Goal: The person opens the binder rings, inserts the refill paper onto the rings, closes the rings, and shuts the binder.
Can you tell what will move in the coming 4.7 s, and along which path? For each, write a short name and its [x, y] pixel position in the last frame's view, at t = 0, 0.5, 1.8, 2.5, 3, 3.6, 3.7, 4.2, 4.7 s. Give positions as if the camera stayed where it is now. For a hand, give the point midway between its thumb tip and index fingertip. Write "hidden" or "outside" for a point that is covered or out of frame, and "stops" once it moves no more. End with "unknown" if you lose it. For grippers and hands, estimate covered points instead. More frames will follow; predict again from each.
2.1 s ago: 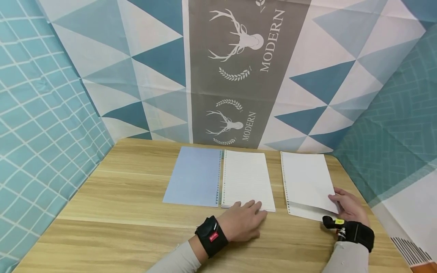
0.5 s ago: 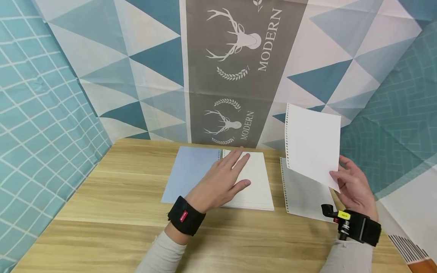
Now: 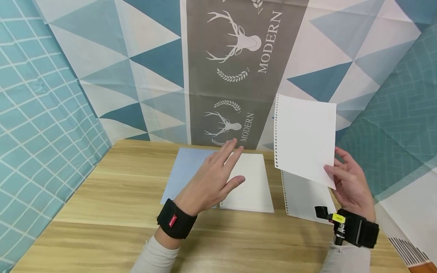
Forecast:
white hole-punched refill sheet: hidden [293, 135] [273, 137] [266, 142] [260, 148] [257, 153] stops

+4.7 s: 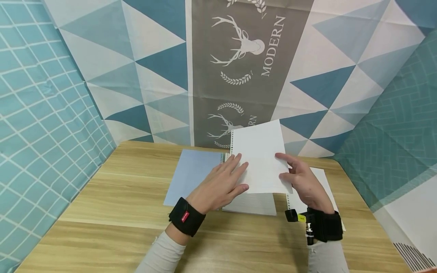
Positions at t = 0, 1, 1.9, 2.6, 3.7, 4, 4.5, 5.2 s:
white hole-punched refill sheet: [259, 157] [257, 162] [254, 165] [250, 168] [248, 169] [248, 170] stops
right hand: [276, 165] [273, 167] [269, 169] [263, 171] [262, 171] [261, 172] [261, 173] [258, 175]

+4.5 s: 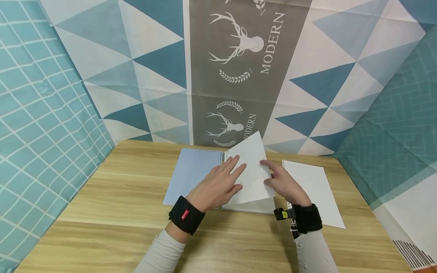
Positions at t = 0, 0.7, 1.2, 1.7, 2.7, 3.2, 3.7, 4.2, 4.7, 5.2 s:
left hand: [240, 176] [240, 177] [239, 177] [238, 175] [234, 173] [232, 171] [237, 179] [242, 188] [246, 203] [247, 210]
right hand: [260, 172] [258, 174] [258, 173] [258, 174] [261, 175] [261, 175] [262, 176] stops

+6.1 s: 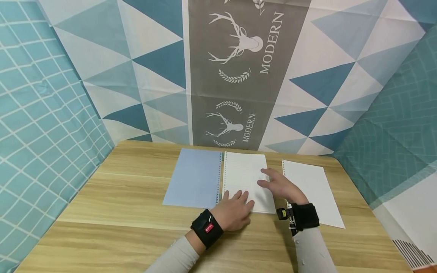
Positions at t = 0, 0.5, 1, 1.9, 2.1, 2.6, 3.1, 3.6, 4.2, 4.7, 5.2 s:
left hand: [247, 215] [247, 214] [247, 214] [243, 204] [239, 193] [238, 176] [248, 182] [257, 191] [274, 220] [274, 237] [268, 245]
right hand: [256, 177] [250, 188] [250, 188] [261, 176] [267, 169] [270, 158] [273, 156] [290, 154] [318, 174] [323, 195] [324, 200]

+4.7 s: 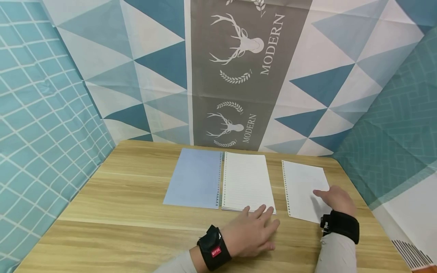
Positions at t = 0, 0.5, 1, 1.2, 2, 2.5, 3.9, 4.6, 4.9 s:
white hole-punched refill sheet: [309, 191] [308, 190] [305, 190] [306, 190] [308, 189] [308, 186] [312, 175] [313, 166] [313, 163]
left hand: [274, 237] [268, 245] [267, 245] [268, 245] [267, 245] [267, 245] [271, 232] [264, 214] [261, 208]
right hand: [323, 196] [324, 201] [325, 200] [329, 199] [334, 197] [334, 196] [337, 186] [335, 176] [335, 173]

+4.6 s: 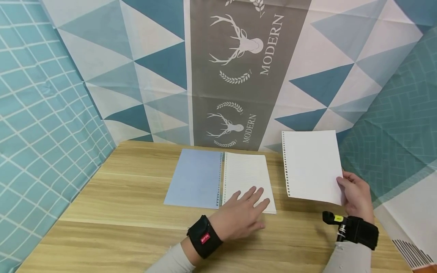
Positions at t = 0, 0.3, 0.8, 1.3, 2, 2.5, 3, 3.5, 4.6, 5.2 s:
white hole-punched refill sheet: [313, 165] [313, 163] [312, 160] [308, 155] [307, 148] [302, 149] [296, 147] [288, 147] [271, 148] [262, 154]
left hand: [264, 214] [261, 208] [253, 197] [246, 188] [237, 179] [231, 174] [227, 172] [226, 170] [224, 169] [235, 175]
right hand: [336, 176] [335, 173] [334, 169] [330, 166] [330, 161] [323, 160] [318, 158] [310, 157] [293, 157] [282, 160]

